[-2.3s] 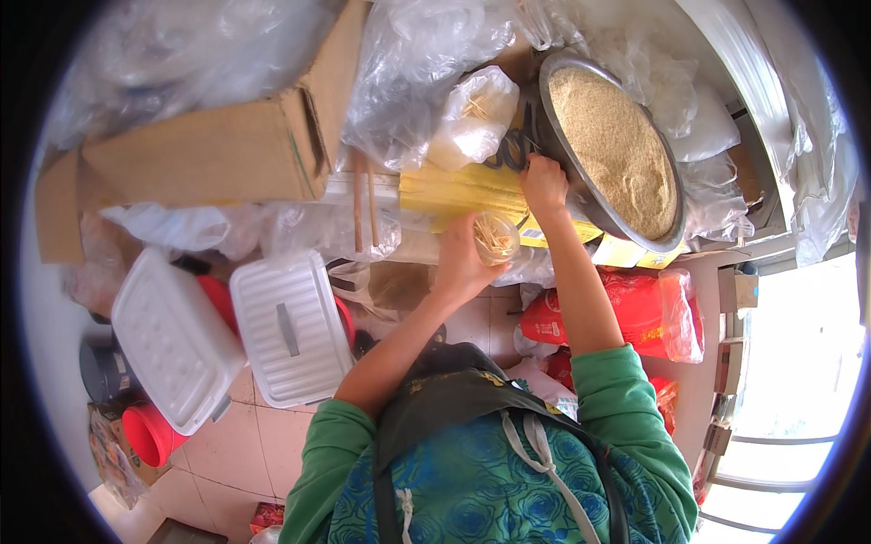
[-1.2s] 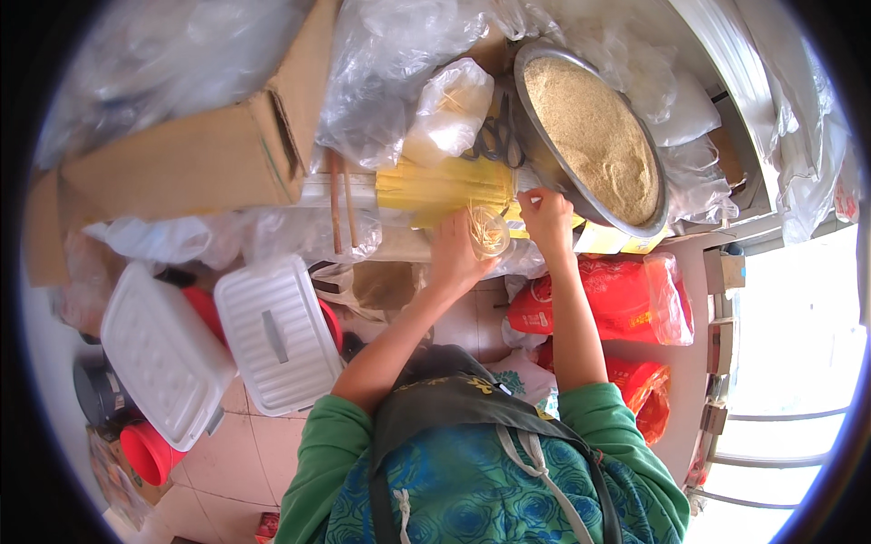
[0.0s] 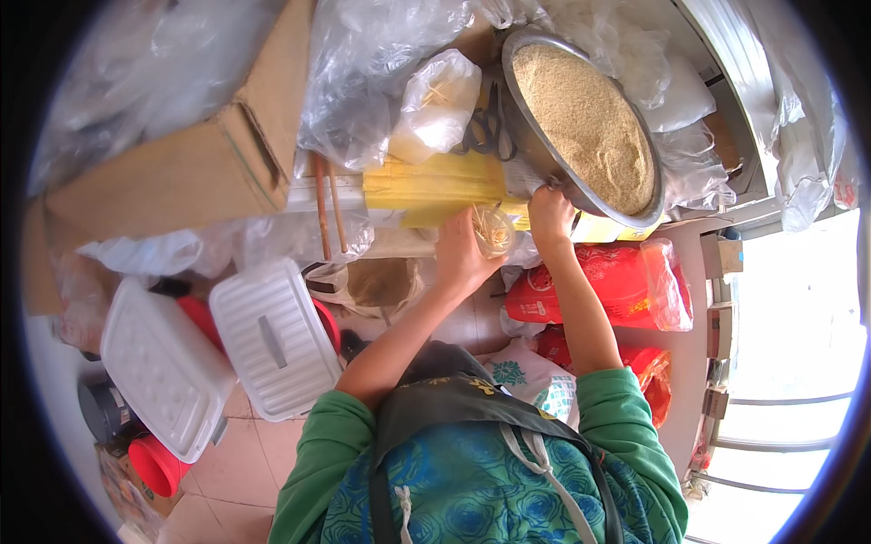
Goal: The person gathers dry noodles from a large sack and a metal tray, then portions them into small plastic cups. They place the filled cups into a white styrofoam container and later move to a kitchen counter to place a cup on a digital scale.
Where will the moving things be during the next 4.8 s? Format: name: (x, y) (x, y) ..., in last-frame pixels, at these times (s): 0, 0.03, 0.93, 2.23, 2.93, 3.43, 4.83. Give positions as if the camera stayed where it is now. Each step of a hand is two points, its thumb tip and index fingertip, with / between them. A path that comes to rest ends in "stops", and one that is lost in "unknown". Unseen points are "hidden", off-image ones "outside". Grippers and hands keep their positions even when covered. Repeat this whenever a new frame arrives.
clear plastic cup of thin sticks: (493, 231) (494, 231) (467, 235) (457, 232) (409, 267) (291, 366) (262, 412)
left hand: (501, 251)/(472, 206) (501, 252)/(472, 205) (479, 261)/(444, 210) (471, 256)/(434, 206) (428, 291)/(389, 243) (311, 365)/(270, 360) (413, 415)/(397, 416)
right hand: (540, 198)/(543, 201) (535, 200)/(539, 204) (494, 144)/(497, 139) (486, 192)/(477, 184) (443, 253)/(443, 241) (406, 355)/(407, 351) (379, 282)/(379, 281)

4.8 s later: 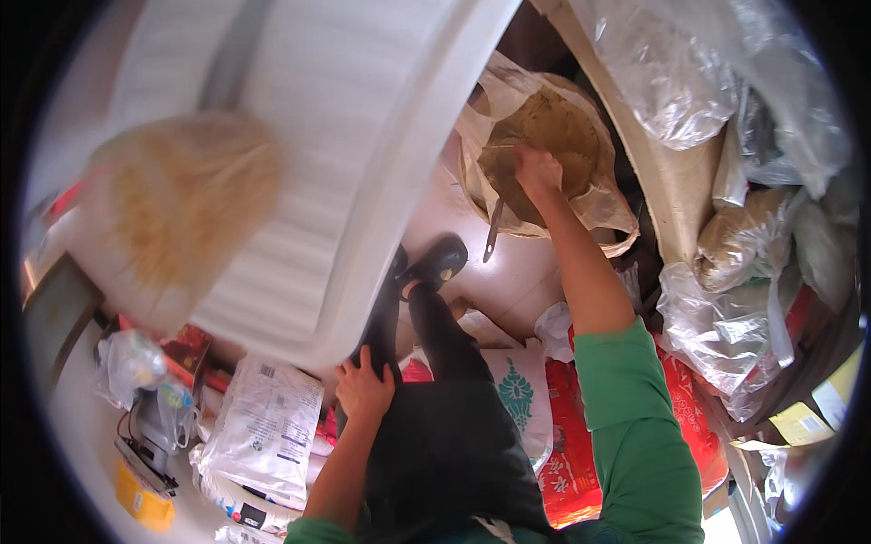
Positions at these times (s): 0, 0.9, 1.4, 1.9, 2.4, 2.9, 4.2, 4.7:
clear plastic cup of thin sticks: (177, 211) (177, 211) (177, 211) (177, 211) (177, 211) (332, 132) (202, 375) (219, 373)
left hand: (386, 369)/(363, 348) (370, 364)/(355, 344) (372, 364)/(356, 345) (396, 366)/(375, 344) (350, 360)/(305, 339) (304, 215)/(179, 117) outside (176, 514)/(116, 492)
right hand: (519, 157)/(519, 155) (470, 138)/(472, 136) (484, 136)/(487, 135) (584, 231)/(588, 221) (215, 226)/(301, 203) (574, 365)/(563, 363) (482, 524)/(479, 490) (381, 223)/(393, 216)

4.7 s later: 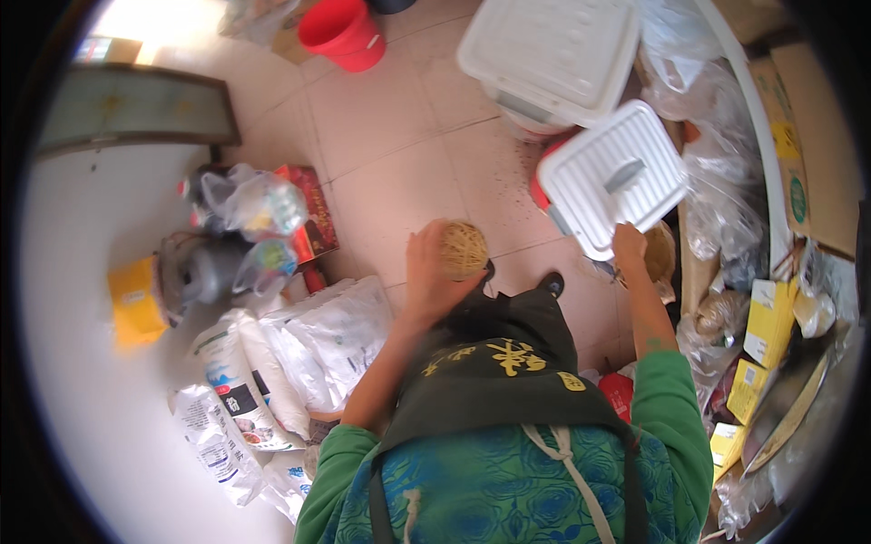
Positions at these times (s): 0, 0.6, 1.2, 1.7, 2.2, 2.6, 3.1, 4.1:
clear plastic cup of thin sticks: (460, 250) (335, 153) (237, 111) (201, 71) (185, 51) (166, 41) (163, 33) (138, 53)
left hand: (478, 270)/(445, 221) (349, 161)/(299, 134) (246, 93)/(215, 112) (179, 98)/(180, 106) (132, 140)/(136, 146) (128, 187)/(137, 191) (144, 125)/(150, 136) (171, 60)/(178, 62)
right hand: (616, 233)/(617, 235) (407, 110)/(413, 118) (267, 81)/(259, 69) (196, 109)/(185, 110) (178, 59)/(177, 43) (158, 48)/(161, 33) (156, 38)/(159, 28) (133, 53)/(133, 55)

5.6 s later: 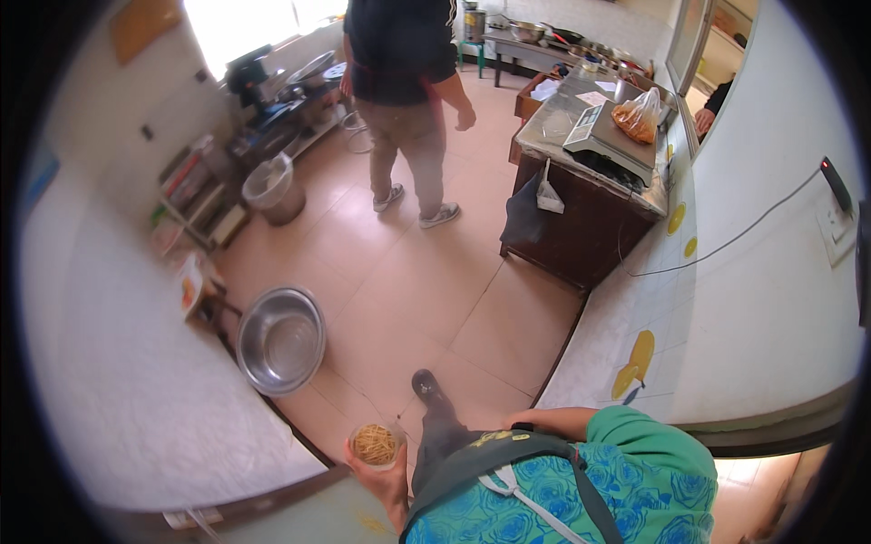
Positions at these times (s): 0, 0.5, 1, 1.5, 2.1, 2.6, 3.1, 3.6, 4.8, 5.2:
clear plastic cup of thin sticks: (374, 446) (351, 235) (409, 141) (465, 93) (518, 56) (583, 57) (595, 66) (617, 101) hidden hidden
left hand: (404, 448)/(346, 438) (366, 270)/(335, 226) (415, 173)/(401, 141) (462, 117)/(452, 96) (496, 64)/(500, 58) (497, 59)/(502, 55) (523, 61)/(528, 60) (498, 91)/(496, 95) (477, 79)/(476, 83) (480, 62)/(480, 67)
right hand: (489, 433)/(490, 432) (480, 354)/(489, 377) (473, 257)/(484, 266) (455, 108)/(472, 95) (505, 74)/(528, 70) (581, 81)/(603, 88) (599, 101)/(619, 107) (626, 137)/(638, 148) (551, 41)/(555, 42) (562, 55)/(568, 57)

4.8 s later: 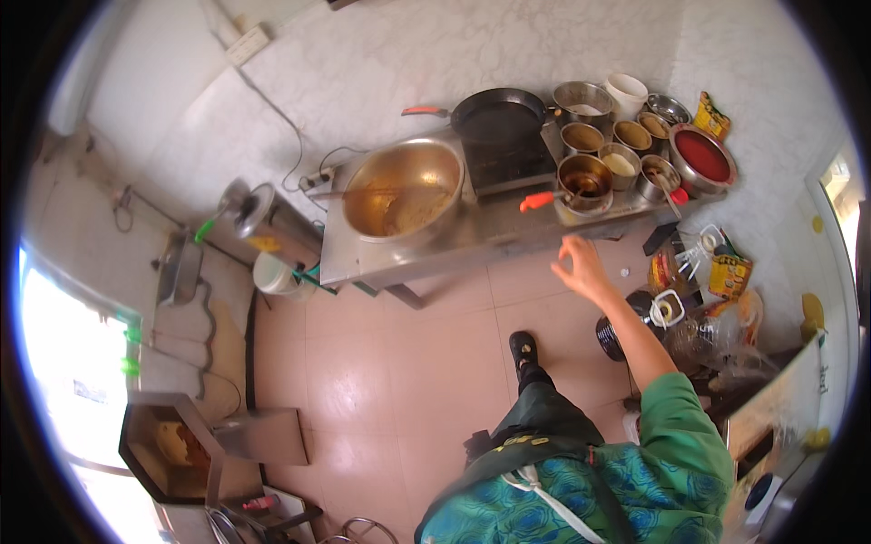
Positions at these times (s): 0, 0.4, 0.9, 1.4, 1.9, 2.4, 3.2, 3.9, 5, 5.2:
blue cloth: (680, 489) (680, 489) (680, 489) (680, 489) (680, 489) (680, 489) (681, 508) outside (697, 500) (690, 477)
left hand: (447, 475)/(450, 478) (401, 412)/(408, 414) (305, 277)/(314, 277) (374, 185)/(377, 188) (383, 188)/(383, 186) (420, 207)/(423, 197) (676, 513)/(667, 512) outside (684, 517)/(684, 513) (660, 509)/(662, 500)
right hand: (554, 270)/(563, 260) (533, 203)/(542, 191) (516, 264)/(516, 264) (456, 397)/(465, 412) (476, 403)/(483, 402) (477, 480)/(480, 471) outside outside outside outside

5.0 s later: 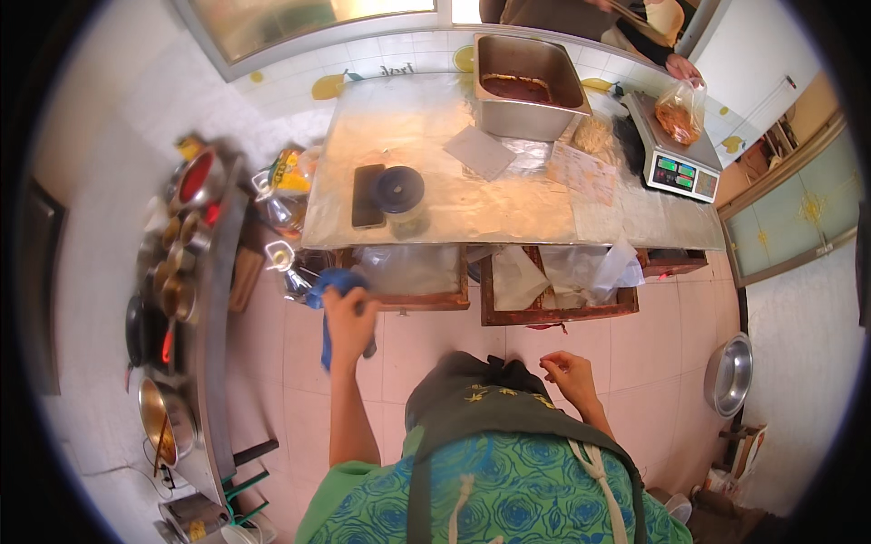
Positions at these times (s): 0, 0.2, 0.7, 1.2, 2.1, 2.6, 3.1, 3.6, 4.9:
blue cloth: (340, 299) (374, 280) (403, 285) stops
left hand: (376, 308)/(369, 308) (415, 311)/(404, 309) (435, 291)/(428, 253) (680, 407)/(728, 528) (809, 417)/(817, 428) (644, 311)/(641, 300) (670, 291)/(668, 279) (699, 279)/(692, 269) (569, 268)/(559, 260)
right hand: (544, 365)/(543, 363) (534, 383)/(533, 379) (532, 401)/(536, 394) (537, 416)/(540, 410) (630, 412)/(626, 409) (653, 399)/(651, 396) (687, 352)/(684, 351) (710, 317)/(709, 314) (689, 321)/(686, 319)

